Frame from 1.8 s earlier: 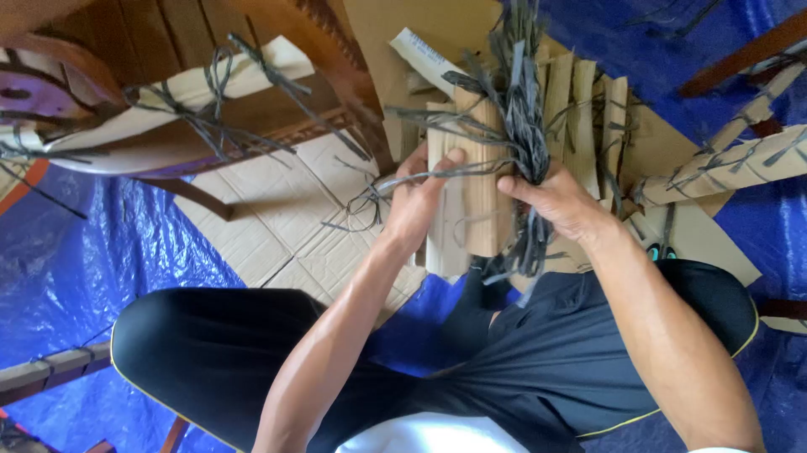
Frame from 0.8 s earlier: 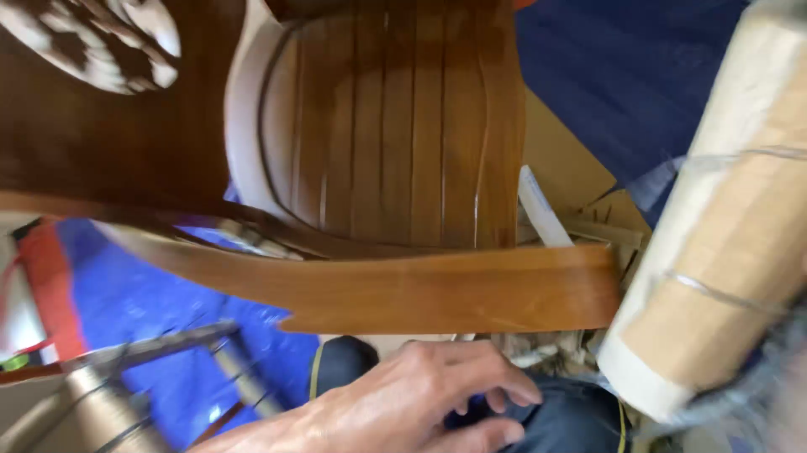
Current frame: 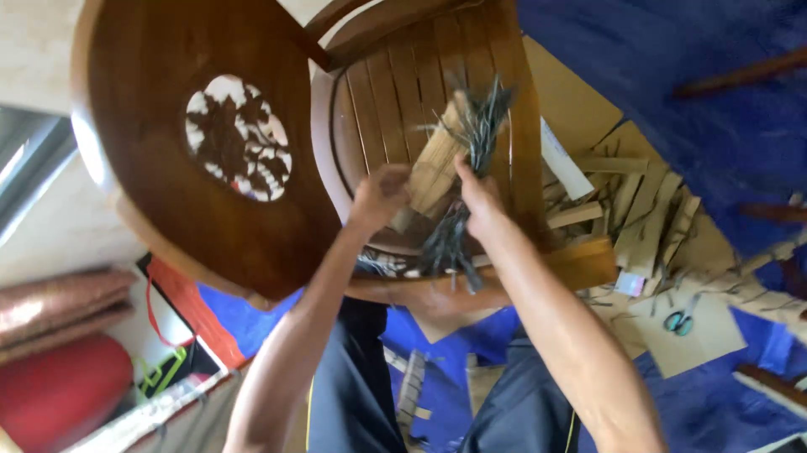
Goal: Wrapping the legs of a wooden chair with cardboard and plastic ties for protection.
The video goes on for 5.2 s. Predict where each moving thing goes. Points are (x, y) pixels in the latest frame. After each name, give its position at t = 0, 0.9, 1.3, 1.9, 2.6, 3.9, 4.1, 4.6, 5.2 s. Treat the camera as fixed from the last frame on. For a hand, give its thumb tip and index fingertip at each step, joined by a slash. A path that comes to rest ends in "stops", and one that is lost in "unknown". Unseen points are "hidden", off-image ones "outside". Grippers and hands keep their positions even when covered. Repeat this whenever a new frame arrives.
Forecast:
bundle of grey plastic ties: (470, 176) (601, 189) (552, 167) (561, 161) (553, 173) (503, 144) (503, 140) (534, 137) (455, 128)
long curved cardboard strip: (435, 164) (391, 168) stops
wooden armchair with carved back: (359, 138) (359, 138) (367, 81) (373, 79) (375, 83) (354, 97) stops
left hand: (409, 196)/(407, 170) (263, 309)/(249, 320) (174, 159)/(88, 93) (158, 83)/(93, 19) (171, 61)/outside (405, 114)/(399, 101) (379, 101)/(372, 91) (331, 166)/(322, 163) (300, 199)/(286, 200)
right hand: (459, 159)/(466, 172) (568, 175)/(574, 185) (520, 181)/(546, 197) (533, 169)/(544, 202) (532, 165)/(521, 193) (488, 163)/(512, 157) (489, 166)/(508, 167) (527, 156)/(540, 156) (458, 128)/(493, 85)

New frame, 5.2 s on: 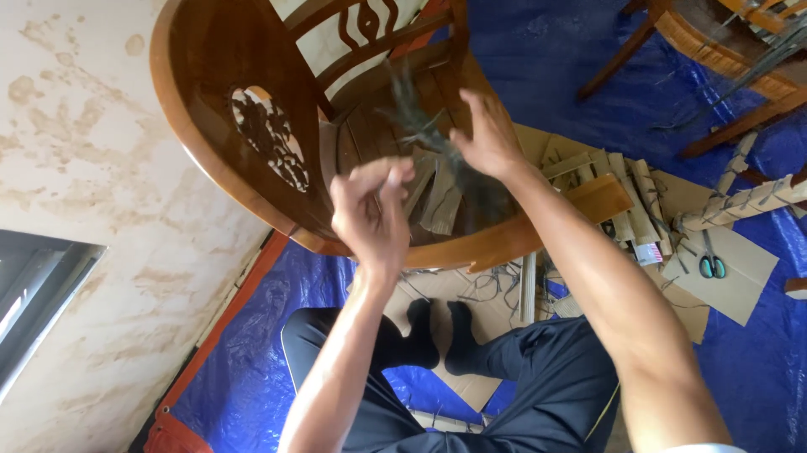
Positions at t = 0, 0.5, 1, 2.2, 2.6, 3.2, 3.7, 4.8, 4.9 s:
bundle of grey plastic ties: (441, 145) (421, 166) stops
long curved cardboard strip: (419, 182) (419, 182) (414, 183) (458, 252) (449, 269) (441, 254) (450, 234) (452, 261) (449, 267)
single grey plastic tie: hidden (505, 132) (495, 147) hidden hidden hidden hidden hidden hidden
left hand: (387, 167)/(377, 172) (423, 144)/(424, 141) (424, 214)/(409, 196) (418, 212)/(427, 200) (444, 247)/(432, 214) (456, 260)/(435, 222) (428, 243)/(410, 211) (457, 250)/(441, 222) (459, 251)/(440, 224)
right hand: (448, 134)/(459, 99) (508, 149)/(507, 159) (504, 154)/(506, 169) (526, 195)/(512, 196) (492, 208)/(499, 218) (597, 303)/(599, 291) (462, 239)/(471, 190) (456, 245)/(463, 205) (457, 247)/(464, 207)

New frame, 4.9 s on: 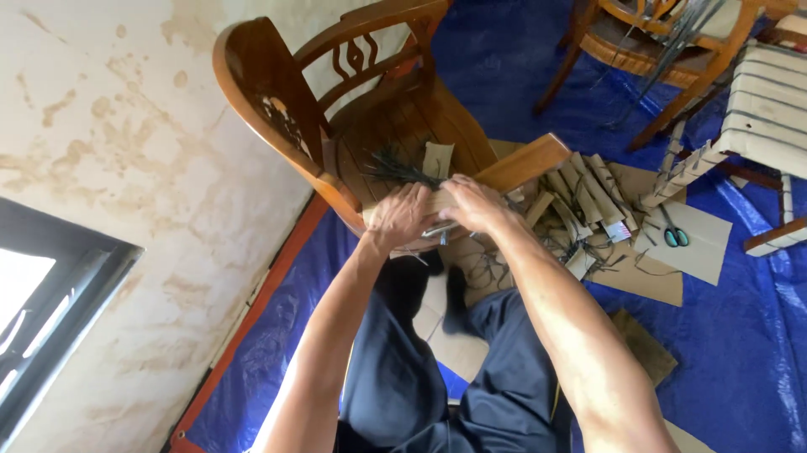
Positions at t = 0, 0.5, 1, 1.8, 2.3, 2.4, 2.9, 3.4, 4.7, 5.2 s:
long curved cardboard strip: (432, 204) (435, 191) (429, 184) (424, 183) (424, 186) (424, 186) (423, 184) (425, 180) (407, 175) (407, 175)
single grey plastic tie: hidden hidden (427, 241) (418, 256) (423, 244) (423, 242) (425, 244) (444, 212) (434, 184) (435, 189)
left hand: (443, 213)/(425, 192) (442, 207)/(428, 184) (436, 209)/(422, 181) (450, 203)/(427, 180) (450, 210)/(429, 180) (451, 208)/(431, 178) (451, 202)/(432, 175) (428, 166)/(422, 142) (429, 177)/(411, 148) (437, 200)/(425, 180)
right hand: (441, 214)/(444, 182) (460, 194)/(461, 171) (440, 224)/(438, 221) (433, 211)/(435, 219) (442, 208)/(441, 206) (441, 208)/(441, 206) (432, 214)/(432, 205) (450, 214)/(450, 211) (436, 179)/(430, 177) (436, 186)/(431, 187)

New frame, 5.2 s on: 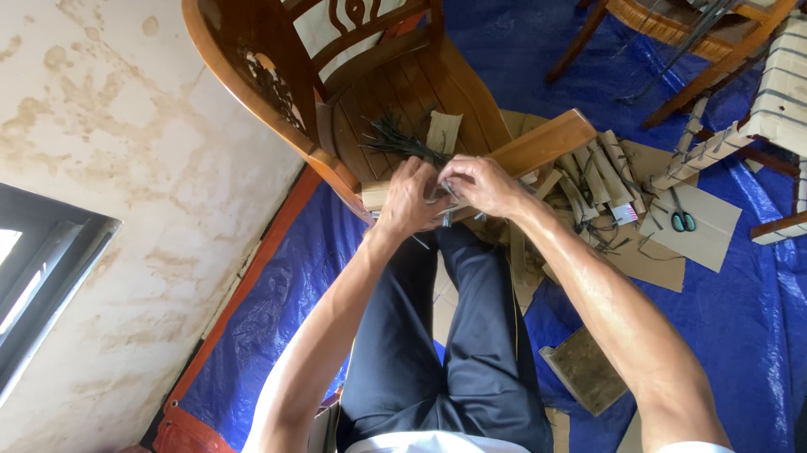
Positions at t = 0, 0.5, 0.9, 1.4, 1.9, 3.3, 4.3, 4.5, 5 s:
left hand: (447, 200)/(435, 178) (437, 194)/(436, 184) (437, 195)/(432, 188) (434, 192)/(442, 175) (435, 189)/(434, 185) (443, 208)/(438, 209) (439, 166)/(431, 165) (438, 162)/(428, 161) (429, 188)/(428, 184)
right hand: (446, 184)/(441, 185) (444, 190)/(446, 193) (448, 198)/(450, 194) (449, 189)/(451, 184) (458, 163)/(454, 167) (445, 175)/(446, 169) (443, 182)/(437, 177) (441, 184)/(436, 177) (439, 173)/(436, 178)

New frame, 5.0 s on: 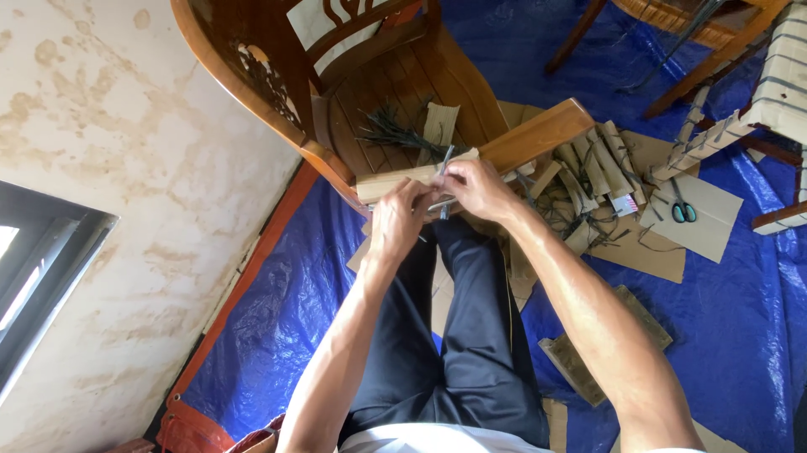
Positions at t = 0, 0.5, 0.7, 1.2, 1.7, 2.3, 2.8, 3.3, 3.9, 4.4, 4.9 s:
left hand: (429, 194)/(428, 190) (429, 193)/(438, 170) (432, 193)/(438, 172) (434, 195)/(439, 172) (437, 194)/(430, 170) (432, 181)/(439, 172) (434, 183)/(436, 174) (432, 184)/(431, 174) (428, 176)/(428, 169) (430, 172)/(425, 166) (427, 167)/(426, 160)
right hand: (439, 178)/(436, 182) (439, 192)/(436, 190) (440, 193)/(438, 191) (440, 193)/(439, 193) (440, 193)/(442, 184) (444, 182)/(451, 177) (443, 184)/(452, 180) (446, 185)/(456, 181) (451, 190)/(458, 189) (452, 190)/(460, 190) (459, 197)/(467, 196)

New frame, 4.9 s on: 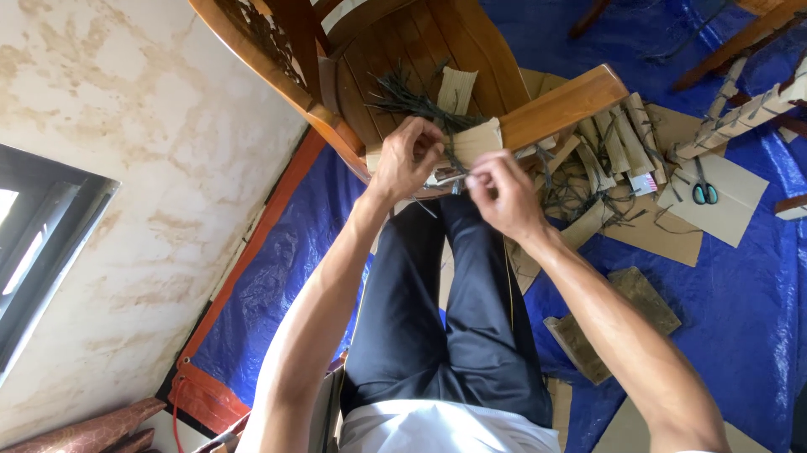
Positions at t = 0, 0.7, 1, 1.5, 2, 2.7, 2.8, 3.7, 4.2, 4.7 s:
bundle of grey plastic ties: (425, 107) (432, 120) (432, 123) (426, 83) (433, 98) (432, 103) stops
single grey plastic tie: (454, 162) (444, 184) stops
left hand: (437, 145)/(436, 137) (418, 163)/(422, 152) (416, 171)/(420, 160) (420, 159)/(425, 148) (404, 100)/(387, 94) (392, 96)/(394, 108) (391, 96)/(395, 106) (384, 102)/(363, 93) (385, 100)/(382, 97) (384, 97)/(383, 101)
right hand: (469, 177)/(477, 176) (446, 123)/(450, 117) (435, 146)/(446, 131) (437, 103)/(438, 93) (451, 113)/(450, 102) (448, 123)/(447, 101) (447, 124)/(446, 102) stops

